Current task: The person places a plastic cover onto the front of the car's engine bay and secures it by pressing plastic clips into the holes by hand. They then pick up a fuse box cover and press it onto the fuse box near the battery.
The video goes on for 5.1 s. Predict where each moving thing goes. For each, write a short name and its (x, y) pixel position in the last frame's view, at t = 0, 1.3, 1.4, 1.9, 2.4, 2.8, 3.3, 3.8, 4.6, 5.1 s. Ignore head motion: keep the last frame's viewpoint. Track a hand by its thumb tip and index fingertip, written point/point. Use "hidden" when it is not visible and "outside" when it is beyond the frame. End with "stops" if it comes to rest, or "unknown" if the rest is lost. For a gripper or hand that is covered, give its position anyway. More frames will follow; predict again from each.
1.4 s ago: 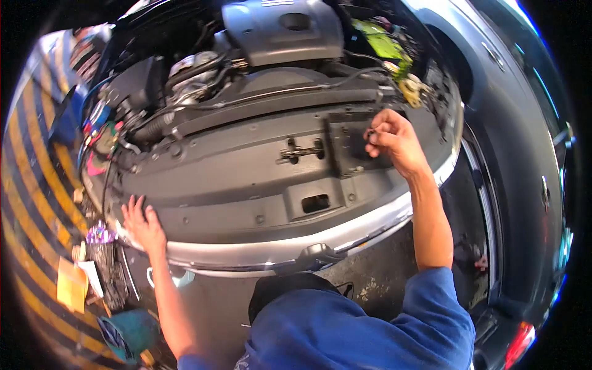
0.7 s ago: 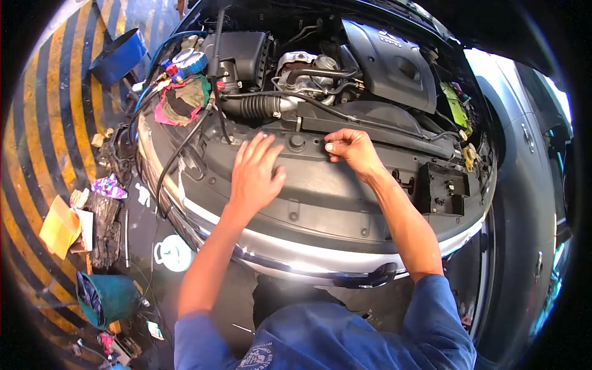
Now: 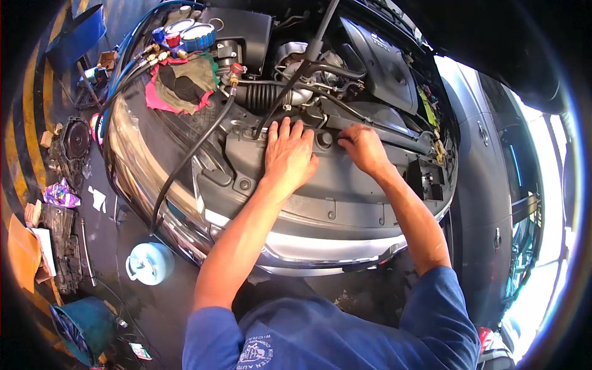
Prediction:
black plastic fuse box cover: (427, 180) (427, 180) (427, 180) (427, 180) (427, 180) (425, 180) (367, 187) (361, 189) stops
left hand: (310, 157)/(307, 130) (310, 158)/(307, 131) (311, 158)/(309, 130) (307, 156)/(310, 131) (417, 184)/(401, 161) (415, 183)/(407, 165) (347, 203)/(340, 179) (441, 210)/(441, 192) (436, 179)/(441, 174) (436, 179)/(442, 174)
right hand: (342, 143)/(343, 137) (341, 141)/(341, 136) (342, 140)/(342, 137) (380, 153)/(388, 154) (428, 193)/(428, 186) (451, 170)/(447, 166) (445, 168)/(443, 165) (449, 173)/(447, 172) stops

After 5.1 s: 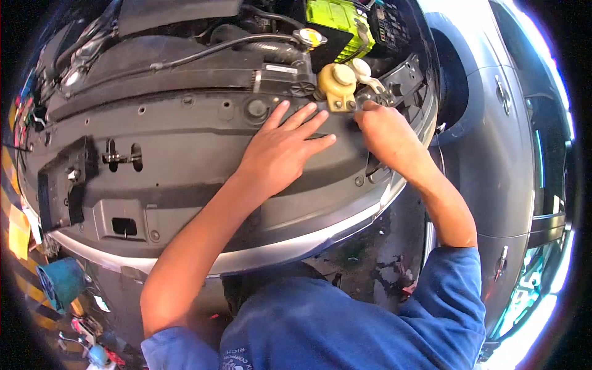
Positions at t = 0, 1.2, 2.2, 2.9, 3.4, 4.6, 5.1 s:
small black plastic push clip: hidden hidden (193, 82) (218, 104) (217, 104) (219, 103) hidden
left hand: (300, 150)/(331, 136) (80, 257)/(75, 244) (132, 238)/(132, 220) (180, 211)/(170, 186) (176, 210)/(168, 189) (174, 212)/(165, 189) (182, 215)/(174, 194)
right hand: (368, 126)/(367, 126) (81, 185)/(80, 154) (195, 91)/(196, 80) (228, 107)/(226, 97) (229, 107)/(225, 98) (228, 107)/(228, 100) (152, 115)/(157, 90)

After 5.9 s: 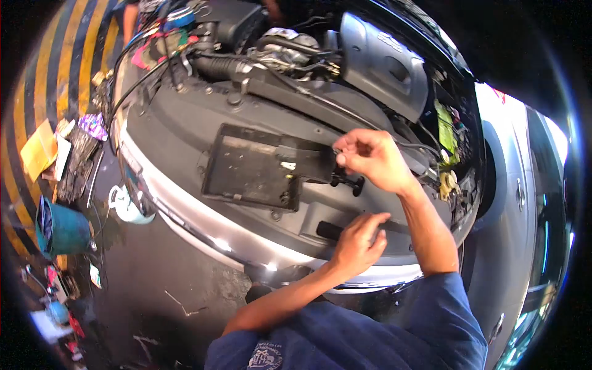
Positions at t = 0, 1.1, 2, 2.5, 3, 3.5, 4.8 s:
small black plastic push clip: (337, 153) (414, 221) (403, 220) (402, 218) (389, 163) (372, 156) (374, 157)
left hand: (381, 231)/(386, 214) (410, 217)/(411, 218) (401, 217)/(401, 217) (398, 212)/(398, 215) (378, 207)/(376, 187) (374, 212)/(372, 190) (377, 212)/(375, 193)
right hand: (341, 160)/(339, 151) (418, 228)/(420, 219) (408, 223)/(408, 216) (406, 224)/(408, 214) (392, 169)/(392, 161) (377, 160)/(375, 153) (373, 156)/(385, 149)

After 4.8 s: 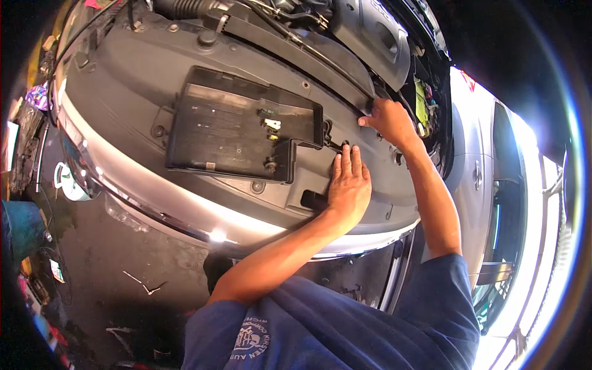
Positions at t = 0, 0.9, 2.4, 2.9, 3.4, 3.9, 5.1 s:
left hand: (361, 180)/(358, 160) (332, 193)/(339, 175) (300, 177)/(310, 164) (298, 180)/(308, 166) (277, 200)/(283, 181) (165, 102)/(151, 76) (160, 96)/(153, 75)
right hand: (361, 121)/(374, 115) (282, 159)/(282, 144) (315, 88)/(312, 81) (316, 87)/(311, 80) (318, 87)/(312, 81) (314, 86)/(310, 79) (312, 86)/(310, 83)

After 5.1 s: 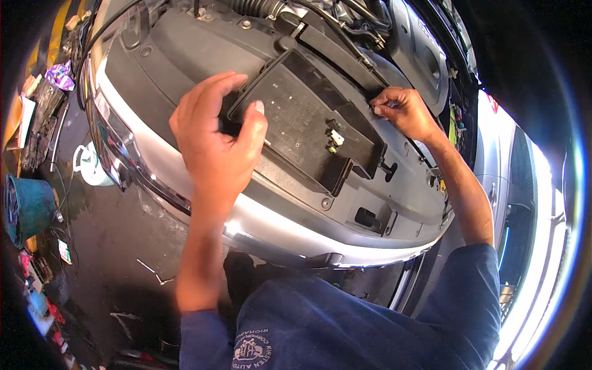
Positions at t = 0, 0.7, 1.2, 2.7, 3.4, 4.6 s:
black plastic fuse box cover: (305, 126) (305, 126) (305, 126) (313, 149) (445, 220) (455, 134)
small black plastic push clip: (374, 106) (371, 107) (374, 108) (412, 124) hidden hidden
left hand: (252, 103)/(247, 78) (366, 115)/(368, 107) (370, 119)/(371, 107) (265, 142)/(283, 85) (463, 219)/(474, 188) (424, 187)/(426, 170)
right hand: (377, 110)/(375, 106) (379, 109)/(379, 107) (380, 111)/(380, 108) (369, 227)/(379, 173) (456, 237)/(462, 233) (462, 150)/(459, 147)

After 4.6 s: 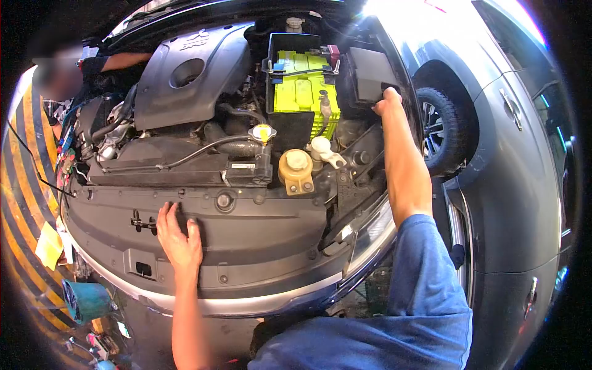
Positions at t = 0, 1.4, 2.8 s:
black plastic fuse box cover: (372, 75) (368, 75) (364, 60)
right hand: (385, 86)/(383, 86) (349, 65)/(378, 49) (353, 59)/(355, 46)

